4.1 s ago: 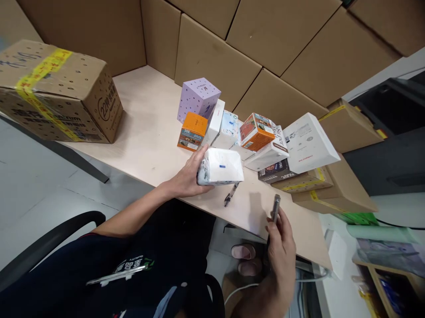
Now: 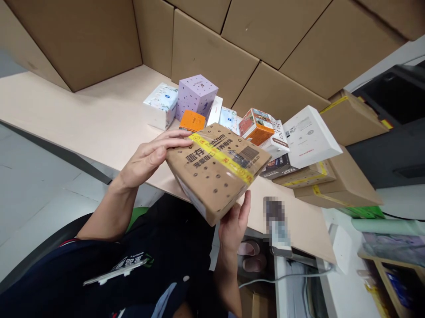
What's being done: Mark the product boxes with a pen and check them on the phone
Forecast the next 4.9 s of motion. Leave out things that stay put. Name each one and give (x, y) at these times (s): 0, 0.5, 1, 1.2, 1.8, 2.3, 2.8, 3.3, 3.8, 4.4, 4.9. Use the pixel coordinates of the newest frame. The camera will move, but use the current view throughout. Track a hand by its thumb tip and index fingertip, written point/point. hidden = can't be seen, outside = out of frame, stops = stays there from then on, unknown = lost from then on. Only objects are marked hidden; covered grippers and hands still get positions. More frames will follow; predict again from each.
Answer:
brown dotted carton with yellow tape: (216, 170) (213, 178) (222, 181) (219, 182) (216, 181) (218, 170) (224, 164) (226, 163) stops
black pen: hidden hidden hidden hidden hidden hidden (268, 202) (286, 208) (289, 197) (291, 197) (249, 202)
left hand: (164, 149)/(191, 144) (178, 169)/(193, 142) (188, 170)/(194, 136) (190, 171)/(193, 136) (194, 183)/(196, 139) (193, 183)/(199, 161) (205, 184)/(206, 165) (218, 188)/(227, 184) (218, 184)/(226, 185) (219, 183)/(225, 184) (218, 183)/(223, 182)

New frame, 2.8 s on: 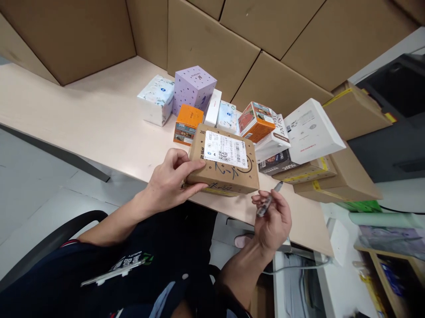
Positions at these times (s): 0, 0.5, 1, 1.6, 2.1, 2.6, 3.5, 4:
smartphone in clear case: (284, 240) (284, 240) (284, 240) (284, 240) (284, 240) (284, 240) (289, 235) (262, 257)
black pen: (269, 200) hidden hidden hidden (249, 200) (234, 196) stops
left hand: (203, 182)/(204, 162) (217, 185)/(227, 182) (217, 181)/(226, 183) (218, 181)/(224, 182) (217, 180)/(222, 180) stops
right hand: (266, 201)/(269, 193) (270, 191)/(271, 187) (263, 180)/(252, 181) (266, 181)/(255, 182) (251, 191)/(246, 180) (252, 193)/(257, 182) (296, 240)/(281, 206) (283, 234)/(252, 216)

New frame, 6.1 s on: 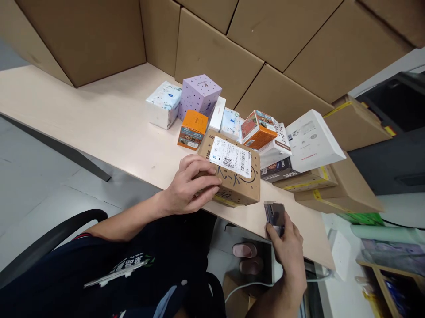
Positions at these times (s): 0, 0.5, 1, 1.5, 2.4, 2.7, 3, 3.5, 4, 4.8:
brown dotted carton with yellow tape: (229, 167) (225, 170) (87, 139) (72, 92) (133, 72) stops
white and blue floral tissue pack: (164, 104) (164, 104) (164, 104) (164, 104) (167, 100) (166, 101) (142, 135) (212, 173) stops
smartphone in clear case: (275, 217) (279, 231) stops
left hand: (214, 186)/(224, 182) (187, 165)/(202, 147) unknown
right hand: (268, 222)/(283, 214) (230, 219)/(238, 205) (135, 181)/(144, 156) (147, 176)/(152, 154) (180, 187)/(176, 178) (179, 188)/(173, 181) (184, 185)/(181, 178) (234, 193)/(233, 183) (233, 195)/(233, 184) (226, 196)/(235, 187)

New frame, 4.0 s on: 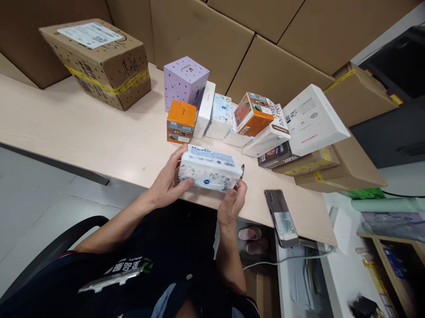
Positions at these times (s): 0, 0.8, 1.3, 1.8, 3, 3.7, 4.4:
white and blue floral tissue pack: (211, 169) (209, 169) (210, 169) (215, 175) (213, 172) (213, 171) (204, 178)
black pen: (242, 171) (242, 171) (242, 171) (250, 187) (249, 180) (249, 179) (247, 188)
left hand: (194, 179)/(189, 147) (187, 180)/(182, 155) (195, 180)/(200, 164) (196, 187)/(203, 175) (210, 190)/(219, 179) (210, 189)/(217, 178) (186, 187)/(196, 168)
right hand: (230, 190)/(230, 177) (224, 191)/(232, 180) (243, 183)/(248, 177) (254, 183)/(250, 177) (233, 166)/(230, 172) (233, 167)/(231, 173) (246, 185)/(246, 174)

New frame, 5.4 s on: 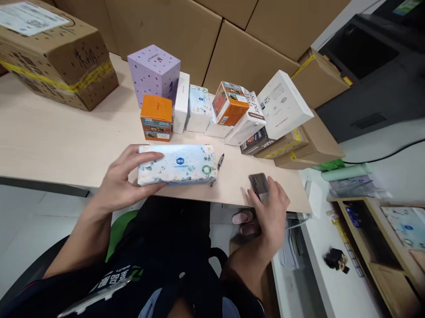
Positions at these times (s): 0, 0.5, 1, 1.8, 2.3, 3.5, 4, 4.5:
white and blue floral tissue pack: (177, 164) (193, 161) (194, 162) (174, 163) (175, 162) (191, 163) (191, 168) (162, 142)
smartphone in clear case: (261, 188) (261, 193) (260, 210) (197, 191) (198, 186) (224, 189) (248, 186) (259, 184)
left hand: (163, 180)/(160, 156) (180, 174)/(181, 153) (180, 175)/(182, 153) (178, 176)/(182, 156) (177, 177)/(182, 156) (179, 176)/(182, 155) (175, 181)/(178, 159) unknown
right hand: (250, 188)/(265, 175) (253, 205)/(264, 190) (274, 220)/(232, 194) (216, 171)/(178, 180) (220, 170)/(177, 179) (245, 180)/(210, 174) unknown

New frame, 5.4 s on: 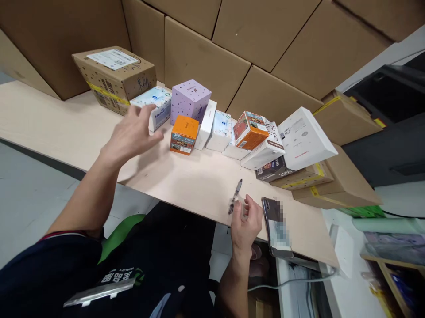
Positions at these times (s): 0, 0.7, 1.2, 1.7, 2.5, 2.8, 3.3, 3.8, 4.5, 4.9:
black pen: (235, 196) (237, 191) (253, 200) (245, 201) (248, 205) (248, 206) (250, 207) (253, 210) (255, 213) (260, 215)
small orange product box: (184, 135) (182, 139) (205, 174) (205, 174) (212, 175) stops
left hand: (171, 131)/(156, 106) (183, 157)/(180, 136) (190, 197)/(208, 185) (196, 194)/(201, 165) (220, 179)/(207, 159) (194, 185)/(206, 157) (200, 174)/(199, 163) (203, 177)/(197, 159) (205, 176)/(202, 157) (207, 184)/(204, 164)
right hand: (238, 202)/(244, 195) (239, 200)/(240, 189) (253, 207)/(249, 199) (240, 205)/(240, 199) (243, 204)/(245, 202) (244, 205)/(246, 203) (249, 206)/(250, 206) (253, 207)/(254, 210) (260, 210)/(255, 204) (255, 205)/(257, 208)

